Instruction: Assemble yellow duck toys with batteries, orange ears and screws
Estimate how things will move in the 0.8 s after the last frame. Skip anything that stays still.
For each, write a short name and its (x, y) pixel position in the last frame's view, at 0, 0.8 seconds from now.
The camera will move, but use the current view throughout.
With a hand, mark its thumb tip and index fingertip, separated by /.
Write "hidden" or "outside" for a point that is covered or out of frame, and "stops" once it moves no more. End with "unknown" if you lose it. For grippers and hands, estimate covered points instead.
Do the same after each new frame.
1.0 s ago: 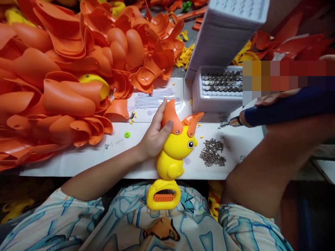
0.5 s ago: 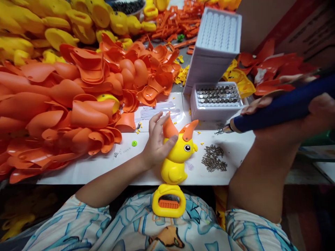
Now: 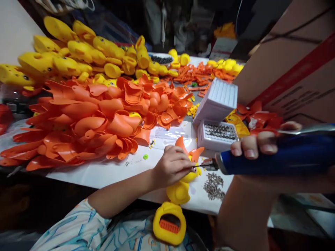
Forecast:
blue electric screwdriver: (283, 157) (313, 158)
left hand: (196, 170)/(195, 164) (189, 160)/(190, 162)
right hand: outside/(293, 129) (325, 167)/(272, 138)

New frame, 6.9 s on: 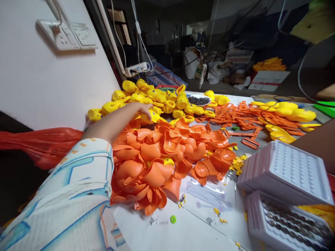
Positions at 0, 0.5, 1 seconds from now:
yellow duck toy with handle: (147, 115) (134, 80) outside
left hand: (153, 122)/(153, 109) (108, 53)/(121, 50) (232, 245)/(266, 250)

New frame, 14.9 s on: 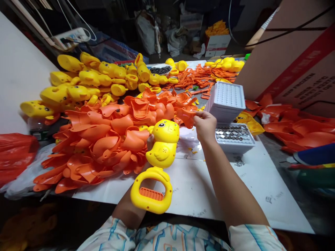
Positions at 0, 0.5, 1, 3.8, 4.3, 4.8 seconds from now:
yellow duck toy with handle: (160, 155) (165, 159) (176, 161) hidden (171, 159) (177, 164)
curved orange plastic ear piece: (188, 117) (191, 140) (206, 134) hidden (190, 128) (197, 132)
left hand: (163, 182)/(166, 179) (144, 166)/(152, 180) (172, 135)/(184, 135) unknown
right hand: (193, 117)/(190, 112) (195, 141)/(195, 138) (208, 131)/(205, 122) (266, 106)/(262, 107) unknown

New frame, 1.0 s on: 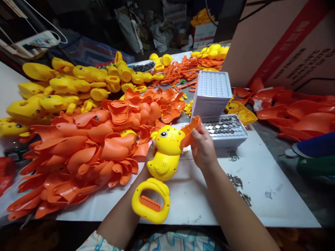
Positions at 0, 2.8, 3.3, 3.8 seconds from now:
yellow duck toy with handle: (163, 166) hidden (155, 166) (164, 170)
curved orange plastic ear piece: (191, 132) hidden (174, 128) (182, 132)
right hand: (190, 130)/(190, 119) (254, 93)/(251, 95) unknown

